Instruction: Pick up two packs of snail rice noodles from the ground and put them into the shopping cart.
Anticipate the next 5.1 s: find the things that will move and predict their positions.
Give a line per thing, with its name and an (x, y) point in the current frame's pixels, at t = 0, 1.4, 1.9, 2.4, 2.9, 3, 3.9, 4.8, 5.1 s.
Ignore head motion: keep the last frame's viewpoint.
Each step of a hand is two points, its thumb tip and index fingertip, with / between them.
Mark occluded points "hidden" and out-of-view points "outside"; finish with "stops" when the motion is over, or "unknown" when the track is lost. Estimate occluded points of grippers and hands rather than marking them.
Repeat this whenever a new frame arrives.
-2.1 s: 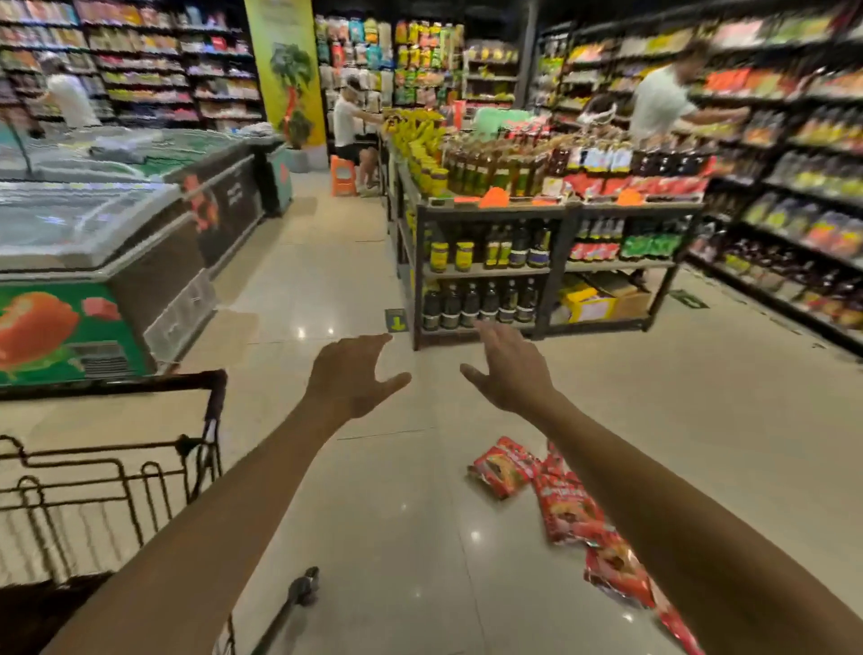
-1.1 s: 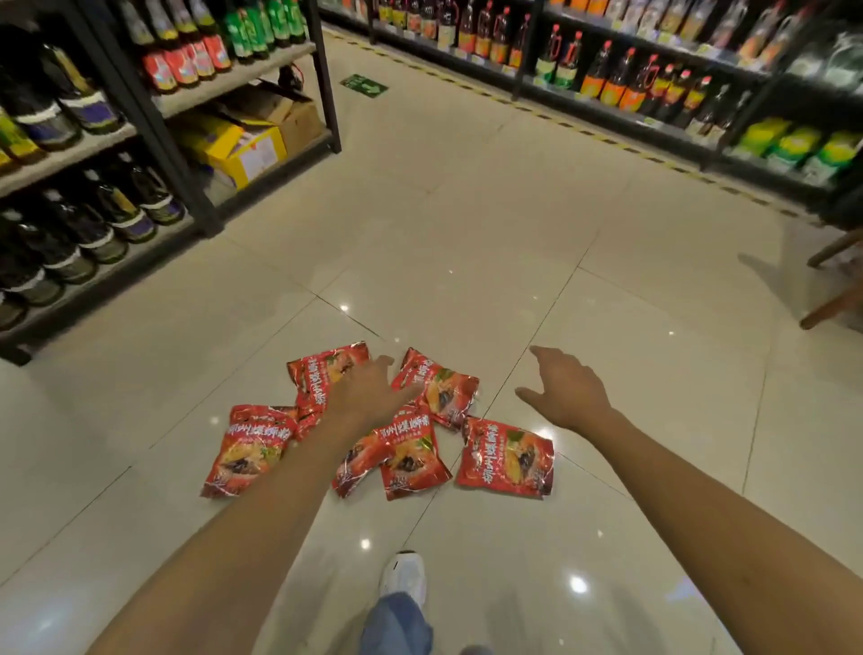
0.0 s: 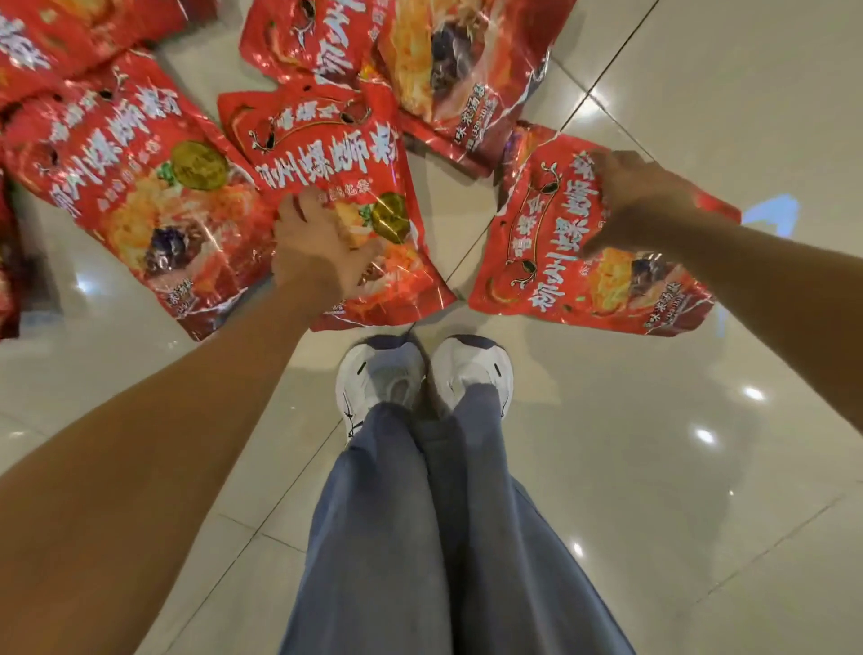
red snail rice noodle pack: (343, 205) (388, 183) hidden hidden hidden hidden hidden outside outside
red snail rice noodle pack: (600, 236) (663, 203) hidden hidden hidden hidden hidden outside outside
left hand: (384, 238)/(312, 190) (413, 204)/(376, 164) unknown
right hand: (575, 263)/(592, 156) (672, 195)/(702, 165) unknown

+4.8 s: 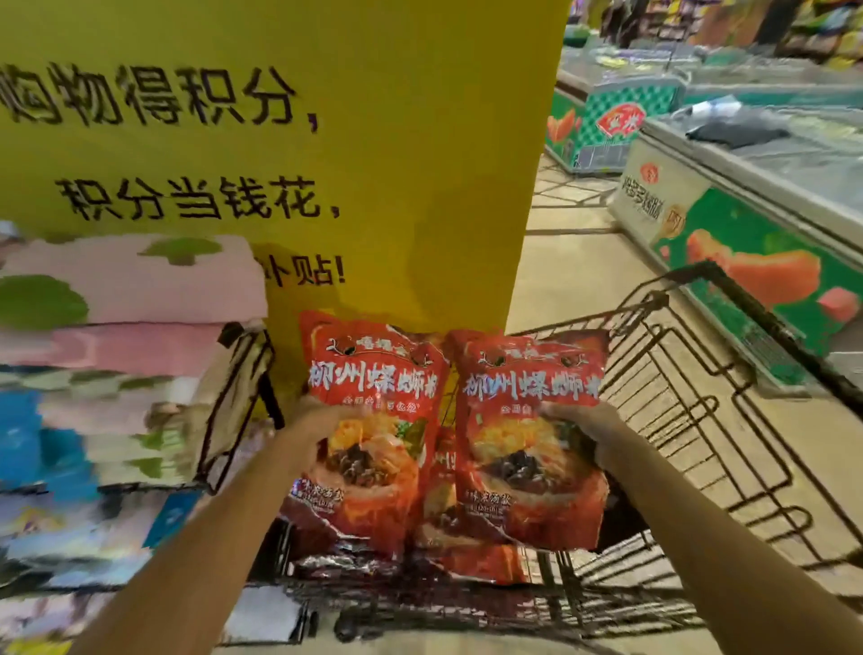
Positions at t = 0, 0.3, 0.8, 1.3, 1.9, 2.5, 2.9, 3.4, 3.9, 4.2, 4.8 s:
red snail rice noodle pack: (364, 439) (364, 457) (350, 480) (351, 475) (358, 478) stops
red snail rice noodle pack: (530, 439) (501, 486) (475, 522) (471, 519) (471, 529) stops
left hand: (377, 407)/(348, 408) (377, 427)/(352, 430) (366, 436)/(319, 434) (370, 502)/(350, 423) (368, 499)/(362, 415) (417, 430)/(410, 391) (513, 350)/(506, 311) outside unknown
right hand: (531, 408)/(547, 406) (493, 429)/(510, 431) (462, 461)/(478, 462) (441, 512)/(436, 426) (441, 495)/(433, 431) (442, 445)/(450, 405) (526, 353)/(541, 322) outside unknown

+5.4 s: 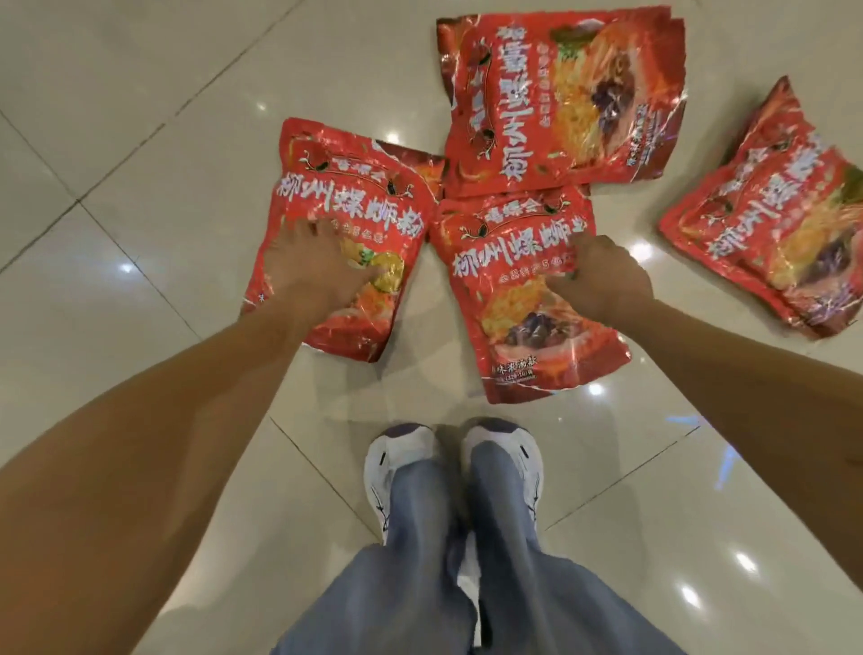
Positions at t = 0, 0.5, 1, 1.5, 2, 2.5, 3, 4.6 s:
red snail rice noodle pack: (345, 240) (358, 252) (323, 211) hidden hidden hidden hidden hidden
red snail rice noodle pack: (529, 290) (527, 297) (585, 254) hidden hidden hidden hidden outside
left hand: (383, 266)/(319, 210) (369, 253)/(327, 252) (318, 230)/(265, 188) unknown
right hand: (539, 279)/(570, 251) (523, 290)/(546, 280) (603, 237)/(626, 235) unknown

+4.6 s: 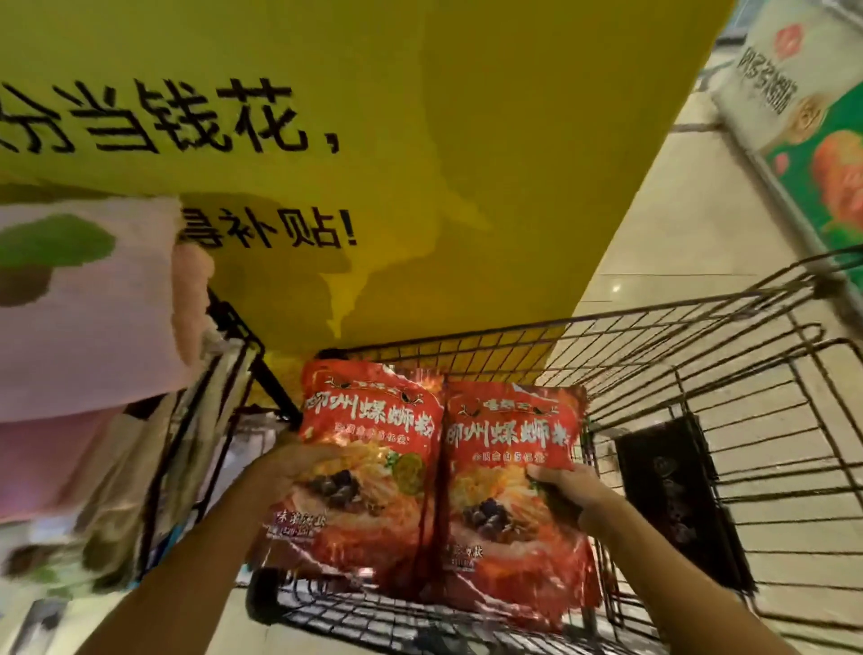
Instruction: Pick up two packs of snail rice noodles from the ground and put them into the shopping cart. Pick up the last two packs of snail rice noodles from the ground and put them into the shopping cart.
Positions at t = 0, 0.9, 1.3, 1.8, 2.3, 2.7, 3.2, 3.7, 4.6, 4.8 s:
left hand: (358, 450)/(338, 445) (394, 536)/(369, 423) (390, 505)/(373, 418) (434, 448)/(416, 391) (630, 390)/(616, 312) outside unknown
right hand: (523, 480)/(530, 477) (474, 534)/(493, 430) (485, 522)/(492, 427) (490, 452)/(500, 412) (682, 391)/(710, 333) unknown

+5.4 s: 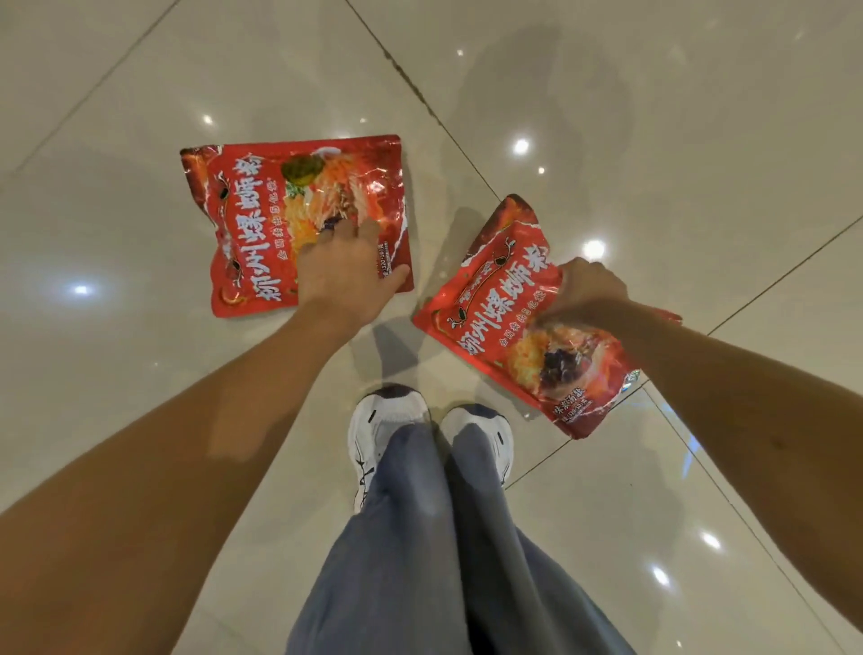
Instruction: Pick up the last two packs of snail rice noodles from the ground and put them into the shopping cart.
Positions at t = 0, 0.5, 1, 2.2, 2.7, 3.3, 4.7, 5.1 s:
red snail rice noodle pack: (299, 224) (299, 224) (299, 224) outside hidden hidden hidden hidden
red snail rice noodle pack: (537, 321) outside outside outside hidden hidden hidden hidden
left hand: (405, 262)/(366, 222) outside (26, 141)/(53, 251) outside unknown
right hand: (523, 332)/(538, 300) outside outside outside unknown

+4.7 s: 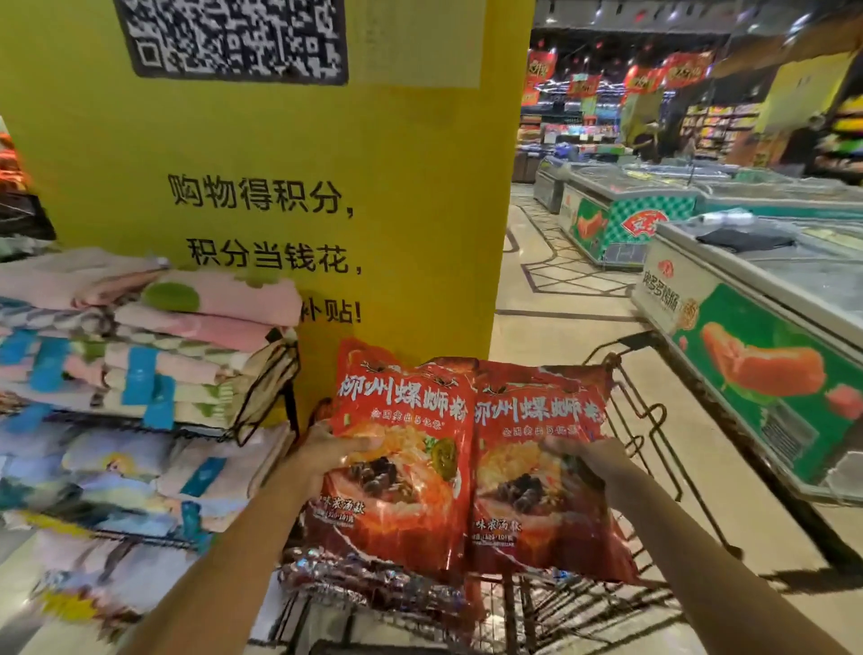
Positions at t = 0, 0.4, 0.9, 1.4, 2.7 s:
red snail rice noodle pack: (394, 462) (360, 444) (340, 448) (345, 427) (348, 431)
red snail rice noodle pack: (542, 473) (473, 459) (434, 463) stops
left hand: (376, 446)/(349, 426) (359, 423)/(338, 420) (337, 426)/(315, 422) (356, 442)/(350, 398) (372, 420)/(370, 394)
right hand: (539, 444)/(556, 458) (468, 439)/(488, 448) (437, 446)/(451, 455) (411, 476)/(432, 423) (417, 440)/(433, 420)

